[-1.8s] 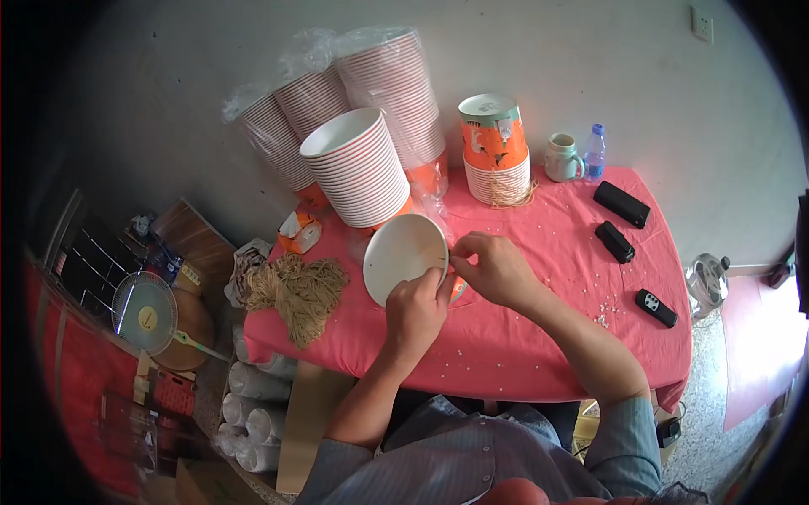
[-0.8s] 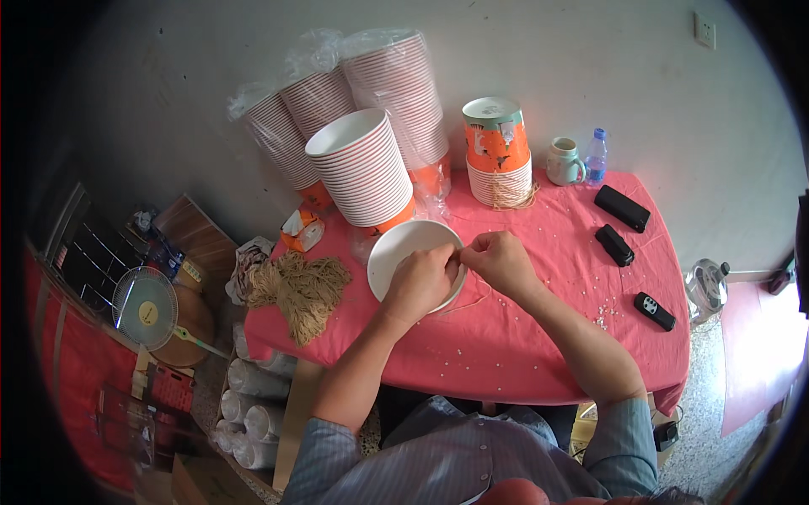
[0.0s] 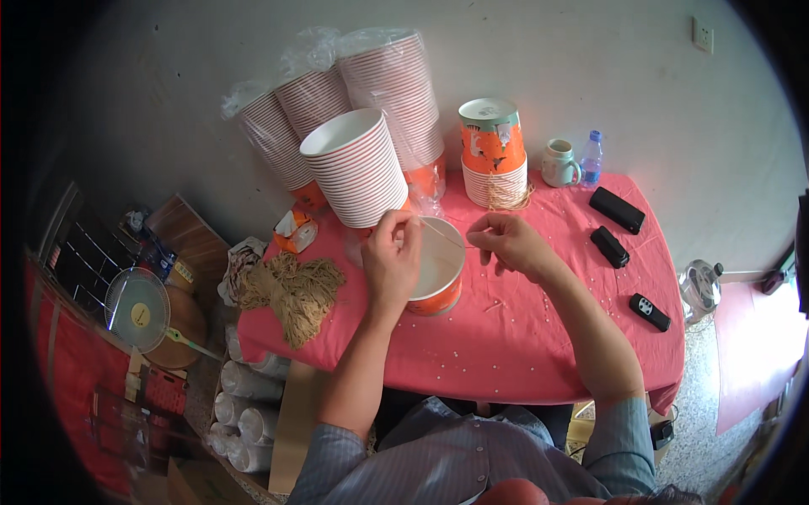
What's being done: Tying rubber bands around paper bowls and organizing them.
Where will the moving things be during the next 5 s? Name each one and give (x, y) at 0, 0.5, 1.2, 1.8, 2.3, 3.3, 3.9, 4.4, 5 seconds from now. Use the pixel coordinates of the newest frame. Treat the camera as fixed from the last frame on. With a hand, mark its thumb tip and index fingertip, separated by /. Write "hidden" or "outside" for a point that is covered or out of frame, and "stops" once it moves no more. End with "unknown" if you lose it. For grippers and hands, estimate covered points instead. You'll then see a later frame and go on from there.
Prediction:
piece of tan twine: (445, 236) (459, 236) (467, 227) (488, 225) (490, 223) (492, 220) (471, 236) (476, 237) (474, 245)
left hand: (416, 221)/(416, 222) (453, 240)/(458, 226) (463, 222)/(465, 229) (482, 247)/(483, 253) (476, 242)/(477, 249) (470, 233)/(470, 243) (470, 243)/(478, 244) (468, 236)/(475, 241) (463, 244)/(471, 253)
right hand: (471, 238)/(471, 239) (463, 234)/(460, 247) (485, 233)/(480, 217) (498, 213)/(491, 200) (506, 203)/(512, 196) (515, 209)/(516, 207) (480, 235)/(478, 233) (487, 232)/(483, 226) (487, 244)/(482, 238)

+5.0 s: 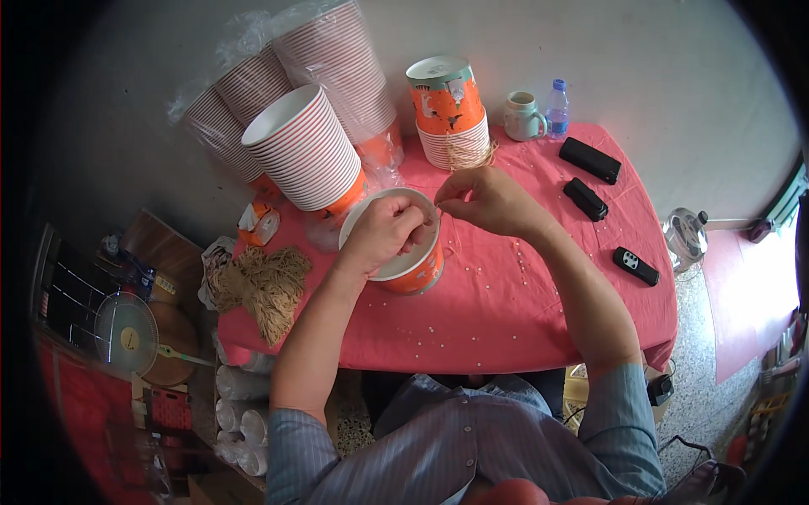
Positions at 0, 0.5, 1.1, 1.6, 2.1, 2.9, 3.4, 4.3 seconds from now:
piece of tan twine: (435, 212) (432, 211) (436, 213) (436, 219) (433, 222) (436, 223) (435, 214) (418, 235)
left hand: (422, 213)/(432, 222) (429, 216)/(431, 233) (425, 222)/(433, 232) (429, 225)/(435, 235) (427, 221)/(434, 233) (429, 223)/(438, 226) (417, 219)/(437, 215) (404, 224)/(423, 223)

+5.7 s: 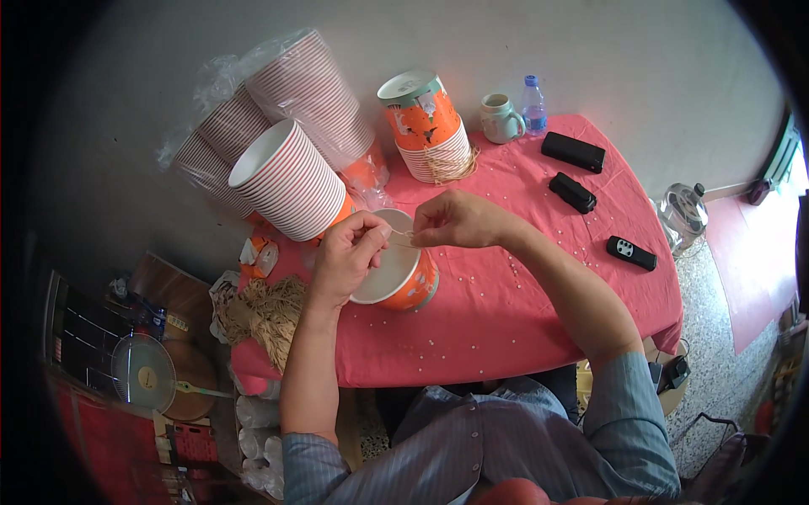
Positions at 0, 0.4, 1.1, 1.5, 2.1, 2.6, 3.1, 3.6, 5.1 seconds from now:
orange paper bowl with white inside: (396, 265) (396, 265) (388, 262) (403, 261) (401, 267) (400, 270) (397, 271) (393, 271) (376, 269)
piece of tan twine: (401, 234) (408, 231) (443, 199) (452, 202) (453, 185) (452, 186) (464, 190) (467, 184) (409, 238)
left hand: (388, 228)/(389, 236) (386, 230)/(388, 236) (403, 252)/(403, 253) (442, 227)/(441, 212) (439, 233)/(447, 232) (432, 235)/(442, 230) (436, 236)/(440, 233) (430, 235)/(436, 229) (384, 256)/(388, 250)
right hand: (419, 243)/(425, 241) (436, 237)/(441, 236) (506, 122)/(504, 133) (474, 153)/(475, 162) (507, 113)/(500, 125) (519, 109)/(506, 123) (544, 105)/(521, 114) (571, 93)/(533, 67) (426, 216)/(425, 201)

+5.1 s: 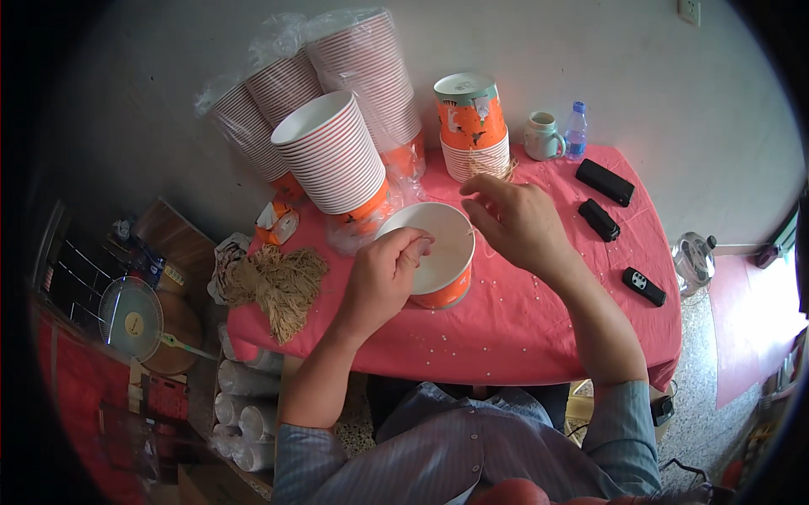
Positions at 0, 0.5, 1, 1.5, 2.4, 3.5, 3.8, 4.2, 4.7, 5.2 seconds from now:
orange paper bowl with white inside: (431, 255) (431, 255) (420, 255) (462, 258) (475, 250) (462, 269) stops
piece of tan twine: (453, 230) (414, 270) (416, 258) (434, 265) (425, 272) (399, 260) (423, 254) (424, 266) (425, 254) (435, 263)
left hand: (425, 242)/(429, 237) (407, 280)/(408, 273) (372, 252)/(377, 249) (421, 281)/(417, 261) (423, 294)/(418, 265) (372, 264)/(371, 261) (413, 256)/(412, 251) (421, 267)/(426, 261) (416, 257)/(419, 262) (433, 275)/(435, 279)
right hand: (472, 212)/(473, 197) (428, 276)/(422, 263) (433, 263)/(432, 257) (449, 263)/(450, 263) (440, 272)/(441, 268) (439, 261)/(431, 251) (425, 266)/(419, 252) (423, 256)/(426, 259) (452, 252)/(432, 239) (437, 239)/(430, 226)

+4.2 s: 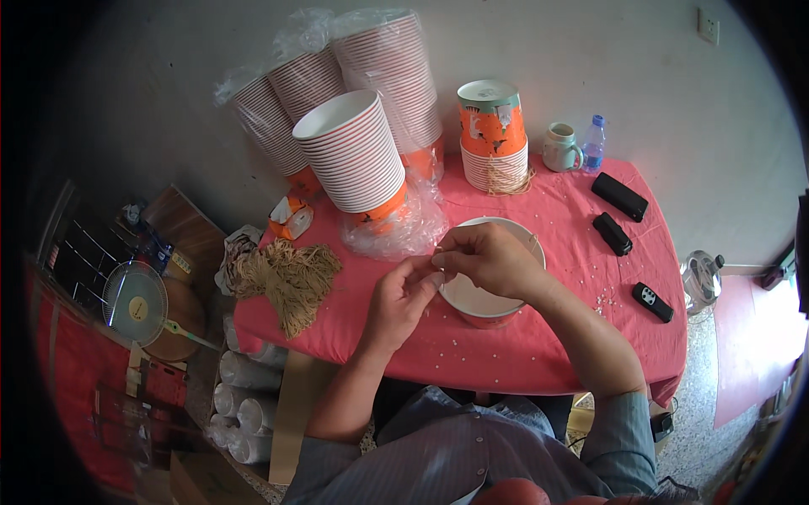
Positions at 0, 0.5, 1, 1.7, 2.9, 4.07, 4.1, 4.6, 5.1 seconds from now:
piece of tan twine: (441, 270) (443, 258) (452, 268) (454, 271) (453, 281) (449, 277) (448, 278) (448, 280) (450, 287)
left hand: (438, 271)/(443, 265) (433, 261)/(436, 265) (449, 279)/(450, 284) (442, 272)/(446, 279) (451, 286)/(458, 281) (434, 273)/(443, 285) (434, 274)/(441, 285) (439, 280)/(443, 292) (440, 294)/(442, 305)
right hand: (441, 260)/(444, 263) (470, 258)/(451, 244) (456, 244)/(449, 230) (474, 270)/(476, 262) (461, 276)/(461, 273) (468, 270)/(463, 265) (467, 269)/(462, 264) (465, 275)/(459, 267) (458, 278)/(455, 276)

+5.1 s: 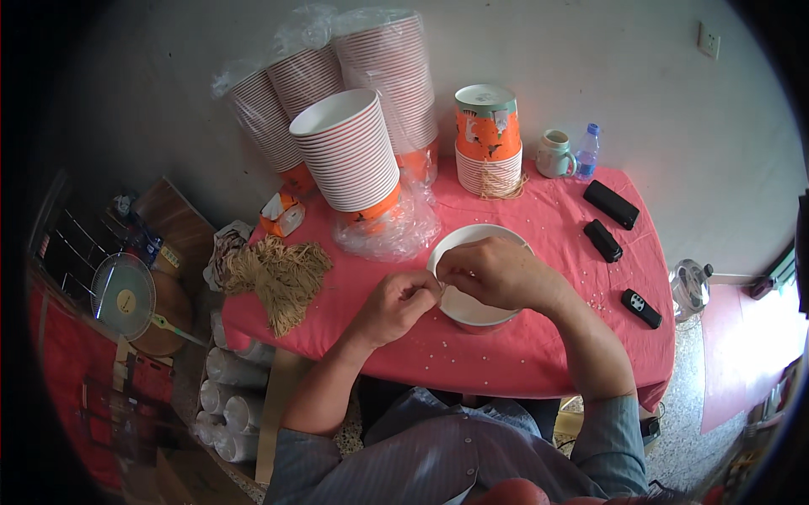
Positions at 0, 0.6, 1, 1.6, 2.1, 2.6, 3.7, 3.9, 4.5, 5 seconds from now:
piece of tan twine: (442, 289) (443, 297) (445, 291) (443, 290) (444, 284) (445, 280) (453, 253) (456, 242) (454, 269) (453, 267)
left hand: (432, 295)/(434, 306) (439, 293)/(444, 303) (433, 290)/(440, 303) (431, 287)/(442, 298) (432, 286)/(442, 286) (423, 283)/(437, 281) (429, 270)/(430, 266) (411, 273)/(414, 272) (429, 274)/(434, 268) (440, 276)/(449, 271)
right hand: (451, 280)/(448, 278) (457, 285)/(446, 281) (460, 279)/(452, 274) (458, 287)/(450, 282) (465, 285)/(456, 282) (464, 288)/(459, 283) (480, 239)/(474, 242) (506, 215)/(505, 212) (486, 246)/(470, 234) (475, 235)/(458, 238)

